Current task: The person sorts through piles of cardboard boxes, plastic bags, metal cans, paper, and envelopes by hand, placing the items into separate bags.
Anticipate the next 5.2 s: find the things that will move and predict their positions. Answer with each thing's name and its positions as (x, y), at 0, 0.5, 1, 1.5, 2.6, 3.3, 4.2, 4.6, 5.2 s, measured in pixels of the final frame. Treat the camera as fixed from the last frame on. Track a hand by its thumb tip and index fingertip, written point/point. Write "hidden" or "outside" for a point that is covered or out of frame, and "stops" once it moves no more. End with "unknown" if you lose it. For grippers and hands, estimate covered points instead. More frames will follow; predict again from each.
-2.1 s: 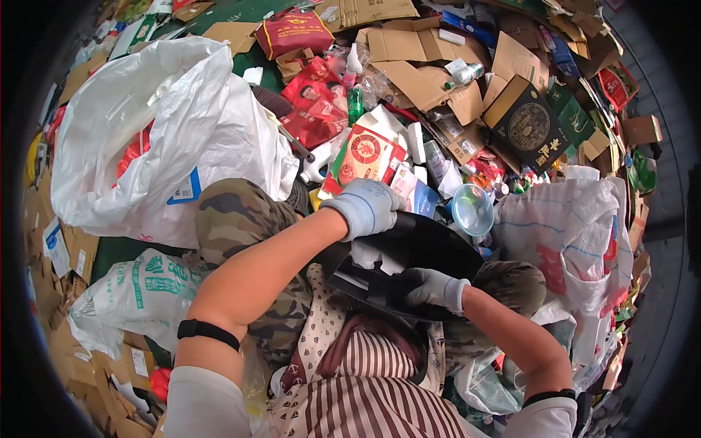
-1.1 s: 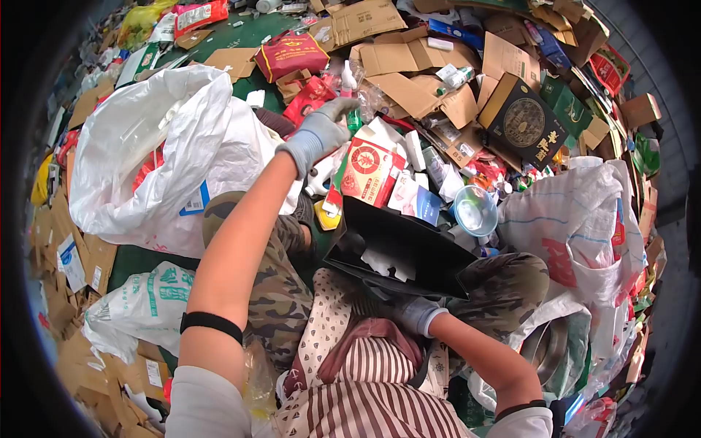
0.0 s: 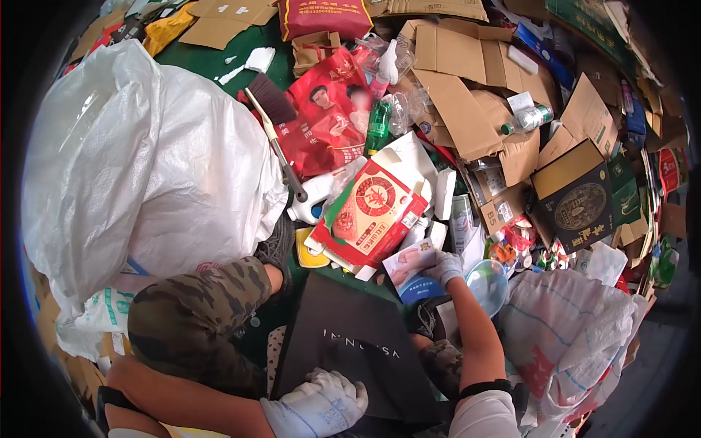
black paper shopping bag: (350, 350) (335, 343) (345, 398) (378, 396) (341, 385) (334, 398) (355, 414) (345, 400) (342, 357)
flattened red and white carton: (372, 208) (379, 204) (396, 289) (597, 400) (344, 432) (378, 387) (331, 377) hidden hidden
blue and pink paper package: (416, 273) (361, 220) (418, 296) outside hidden hidden hidden hidden hidden
narrow white box: hidden hidden hidden hidden hidden (426, 266) (426, 266) (426, 266) (437, 233)
left hand: (346, 396)/(347, 385) (352, 380)/(353, 371) (345, 384)/(350, 376) (370, 360)/(374, 343) (307, 354)/(324, 335) (308, 366)/(318, 351) (313, 362)/(325, 350) (307, 391)/(312, 381) (316, 398)/(334, 380)
right hand: (424, 279)/(433, 253) (350, 194)/(347, 184) (429, 262)/(425, 256) outside outside (409, 401)/(413, 374) (343, 382)/(337, 369) (344, 332)/(347, 314) (428, 252)/(440, 252)

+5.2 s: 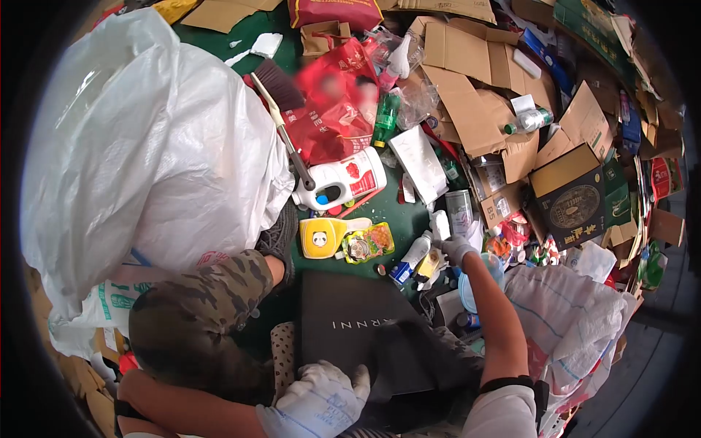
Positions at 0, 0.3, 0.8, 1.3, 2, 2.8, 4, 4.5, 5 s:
black paper shopping bag: (367, 345) (386, 317) (370, 318) (342, 320) (347, 393) (380, 364) (409, 334) (398, 347) (397, 337)
yellow panda container: (322, 238) (322, 238) (322, 238) (309, 233) (466, 411) hidden hidden hidden hidden
small white and tan box: (430, 263) (431, 241) (407, 206) (318, 247) outside hidden hidden hidden hidden
flat white box with lettering: (418, 164) (418, 164) (418, 164) (418, 164) (418, 164) (418, 164) (491, 169) (395, 331) (329, 270)
white bottle with blue label: (411, 258) (411, 258) (411, 258) (387, 204) stops
narrow white box: (440, 226) (426, 229) stops
left hand: (342, 389)/(360, 369) (362, 370)/(376, 344) (369, 373)/(378, 343) (354, 380)/(363, 351) (347, 362)/(363, 337) (356, 370)/(366, 350) (399, 290)/(399, 277) (415, 291)/(415, 255) (385, 266)/(379, 243)
right hand: (432, 243)/(442, 244) (411, 250)/(431, 250) (402, 225)/(415, 217) (331, 248)/(331, 236) outside/(451, 425) (498, 231)/(489, 208) (499, 205)/(503, 175) (418, 386)/(424, 339) (358, 307)/(359, 283)

